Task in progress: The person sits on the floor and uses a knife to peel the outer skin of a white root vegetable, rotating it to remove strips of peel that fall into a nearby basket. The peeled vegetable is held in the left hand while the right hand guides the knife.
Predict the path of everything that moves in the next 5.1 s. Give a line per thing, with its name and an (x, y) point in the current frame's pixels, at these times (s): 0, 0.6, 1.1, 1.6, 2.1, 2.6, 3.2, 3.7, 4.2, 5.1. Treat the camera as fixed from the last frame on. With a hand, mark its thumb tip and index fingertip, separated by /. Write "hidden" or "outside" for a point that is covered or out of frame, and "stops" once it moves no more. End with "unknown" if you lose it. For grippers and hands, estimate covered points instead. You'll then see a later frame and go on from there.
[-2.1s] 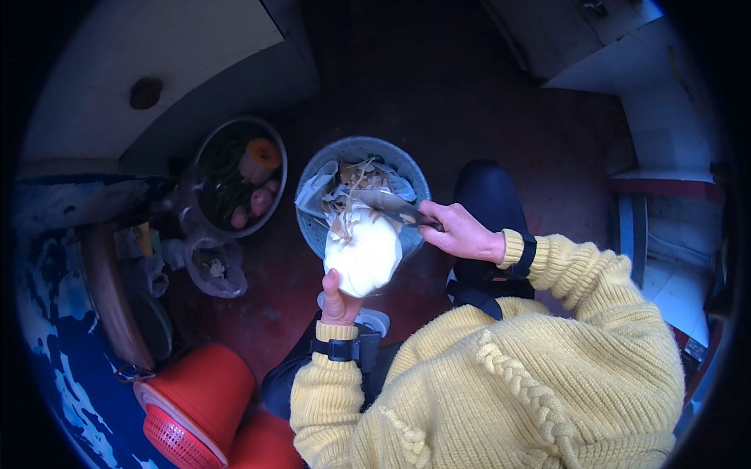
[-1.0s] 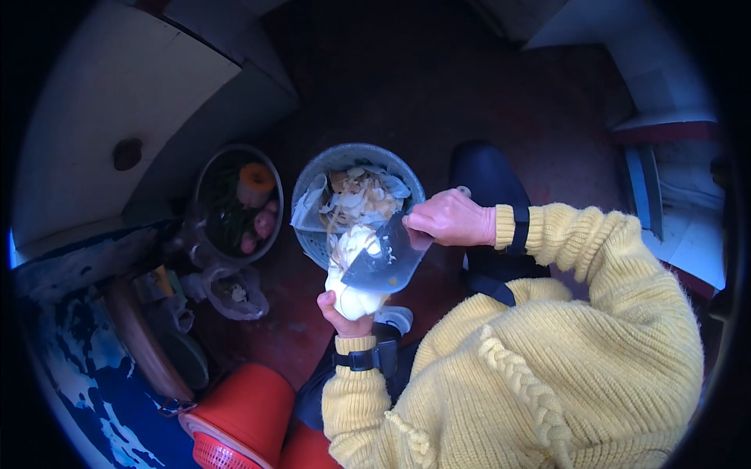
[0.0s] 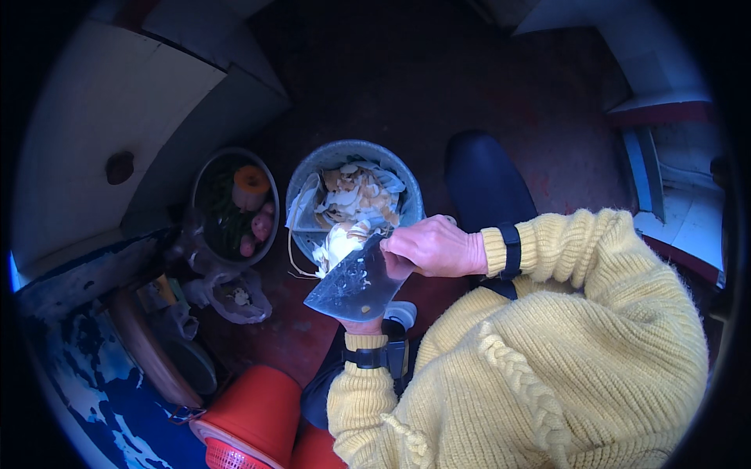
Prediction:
white root vegetable: (346, 252) (351, 271) (329, 265) (333, 264) (346, 273) (343, 274) (362, 269) (376, 256) (375, 256) (366, 273)
steel cleaver: (358, 281) (348, 226) (351, 303) (359, 302) (349, 247) (360, 243) (351, 190) (349, 196) (340, 215) (359, 210)
left hand: (330, 274)/(348, 253) (320, 292)/(339, 246) (369, 270)/(365, 248) (349, 278)/(360, 251) (326, 288)/(336, 253) (321, 291)/(334, 256) (330, 284)/(353, 250) (347, 267)/(353, 254) (387, 270)/(365, 248) (354, 292)/(352, 263)
right hand: (395, 261)/(395, 254) (398, 234)/(394, 221) (390, 281)/(383, 271) (389, 272)/(378, 260) (397, 262)/(387, 243) (400, 250)/(395, 235) (373, 228)/(381, 209) (378, 233)/(379, 217) (372, 246)/(384, 223) (366, 226)/(366, 193)

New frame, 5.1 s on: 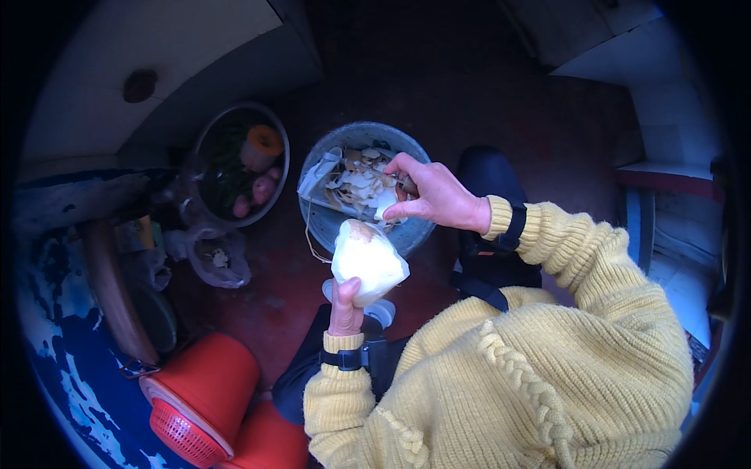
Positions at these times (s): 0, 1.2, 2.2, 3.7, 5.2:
white root vegetable: (367, 260) (348, 252) (370, 278) (354, 260) (351, 244)
steel cleaver: (381, 193) (390, 300) (379, 242) (369, 220) (360, 262)
left hand: (353, 276)/(353, 247) (323, 262)/(362, 237) (330, 268)/(373, 243) (324, 278)/(349, 235) (338, 282)/(347, 247)
right hand: (386, 211)/(392, 178) (419, 265)/(406, 260) (415, 222)/(414, 216) (413, 233)/(405, 221) (407, 250)/(405, 238)

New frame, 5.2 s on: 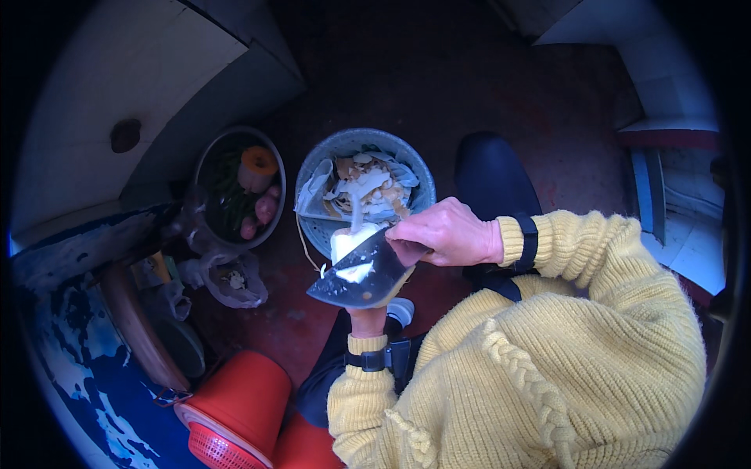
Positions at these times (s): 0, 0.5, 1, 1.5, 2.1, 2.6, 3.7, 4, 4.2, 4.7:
white root vegetable: (357, 252) (363, 250) (369, 269) (364, 270) (356, 269) (367, 267) (364, 258) (362, 253) (360, 256) (337, 245)
steel cleaver: (364, 271) (365, 280) (361, 223) (359, 269) (362, 229) (366, 211) (357, 184) (358, 177) (343, 187) (357, 258)
left hand: (349, 291)/(354, 255) (377, 299)/(359, 267) (400, 289)/(343, 252) (413, 306)/(331, 260) (392, 287)/(326, 266) (406, 293)/(335, 262) (301, 283)/(341, 240) (323, 279)/(341, 240) (321, 274)/(349, 237) (313, 274)/(325, 246)
right hand: (409, 252)/(404, 241) (405, 256)/(395, 243) (412, 238)/(410, 233) (406, 257)/(402, 245) (408, 244)/(403, 237) (406, 223)/(405, 214) (377, 213)/(372, 226) (373, 207)/(371, 215) (374, 221)/(376, 214) (403, 252)/(396, 239)

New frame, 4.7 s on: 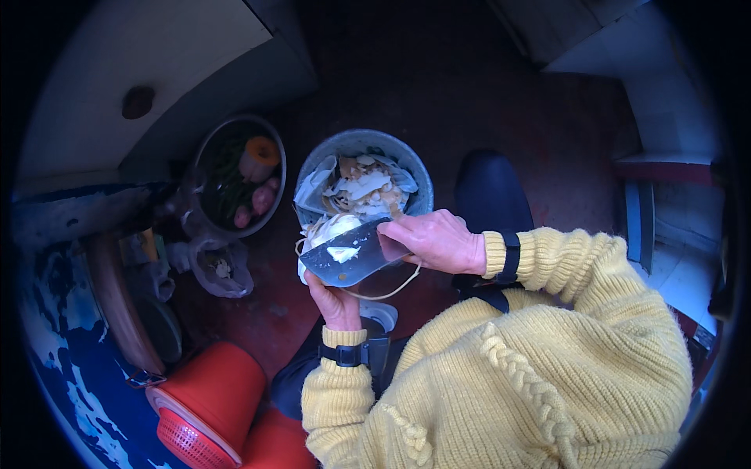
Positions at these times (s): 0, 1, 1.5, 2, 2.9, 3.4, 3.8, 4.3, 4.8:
white root vegetable: (332, 240) (336, 250) (338, 265) (345, 255) (363, 264) (365, 260) (356, 257) stops
steel cleaver: (352, 253) (350, 283) (363, 247) (379, 292) (408, 292) (406, 288) (384, 284) (375, 277) (358, 195)
left hand: (305, 265)/(320, 240) (371, 271)/(358, 256) (309, 274)/(329, 246) (299, 262)/(332, 233) (326, 256)/(353, 237) (325, 246)/(357, 230) (312, 250)/(356, 229) (308, 255)/(342, 229) (304, 262)/(339, 237)
right hand: (398, 251)/(393, 238) (392, 266)/(385, 257) (409, 247)/(405, 233) (413, 262)/(410, 253) (431, 252)/(422, 251) (427, 246)/(423, 244) (418, 251)/(403, 243) (410, 254)/(370, 242) (397, 223)/(374, 200)

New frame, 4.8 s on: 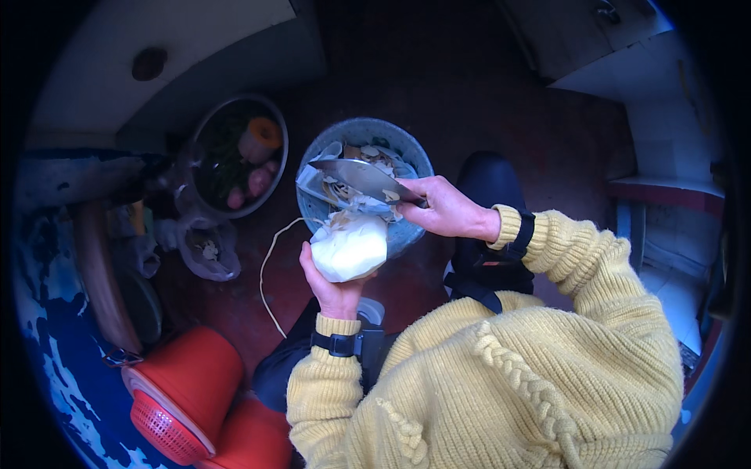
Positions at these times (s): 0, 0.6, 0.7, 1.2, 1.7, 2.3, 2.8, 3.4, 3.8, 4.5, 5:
white root vegetable: (349, 246) (338, 242) (337, 241) (335, 226) (344, 238) (349, 243) (362, 248) (366, 248) (371, 251) (365, 243) (392, 220)
steel cleaver: (363, 179) (370, 199) (372, 202) (337, 254) (344, 240) (385, 185) (397, 295) (400, 267) (409, 269) (386, 255) (420, 202)
left hand: (298, 244)/(336, 222) (299, 246)/(336, 217) (298, 246)/(334, 217) (338, 249)/(359, 227) (319, 249)/(349, 220) (304, 250)/(337, 222) (309, 239)/(353, 218) (327, 239)/(367, 222) (329, 236)/(371, 223) (324, 239)/(362, 222) (348, 221)/(366, 202)
right hand: (399, 211)/(378, 186) (393, 223)/(382, 194) (395, 227)/(383, 195) (379, 252)/(369, 224) (385, 241)/(381, 220) (412, 212)/(405, 193) (430, 258)/(421, 252) (433, 243)/(432, 234) (441, 242)/(433, 235) (424, 244)/(420, 232) (446, 217)/(433, 213)

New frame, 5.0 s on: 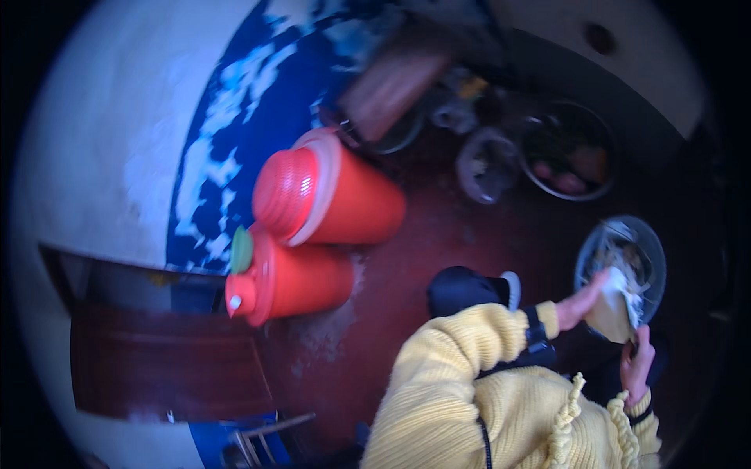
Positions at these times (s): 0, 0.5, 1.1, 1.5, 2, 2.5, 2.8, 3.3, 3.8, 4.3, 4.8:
white root vegetable: (614, 305) (600, 287) (592, 278) (592, 275) (592, 284) (590, 300) (590, 306) (588, 283) (578, 282) (572, 293) (570, 292)
steel cleaver: (634, 317) (622, 284) (609, 281) (608, 278) (618, 281) (619, 294) (624, 296) (648, 281) (623, 282) (614, 305) (578, 348)
left hand: (603, 273)/(612, 276) (603, 324)/(585, 253) (601, 313)/(576, 246) (599, 308)/(575, 244) (594, 313)/(580, 251) (593, 317)/(587, 268) (591, 318)/(594, 277) (565, 267)/(584, 267) (564, 266)/(578, 263) (557, 265)/(571, 270) (548, 248)/(577, 269)
right hand: (630, 342)/(632, 331) (617, 325)/(624, 297) (603, 324)/(610, 290) (604, 321)/(608, 291) (617, 321)/(615, 325) (622, 324)/(626, 334) (628, 328)/(631, 338) (638, 321)/(634, 324) (626, 320)/(634, 314) (625, 336)/(621, 320) (604, 353)/(612, 342)

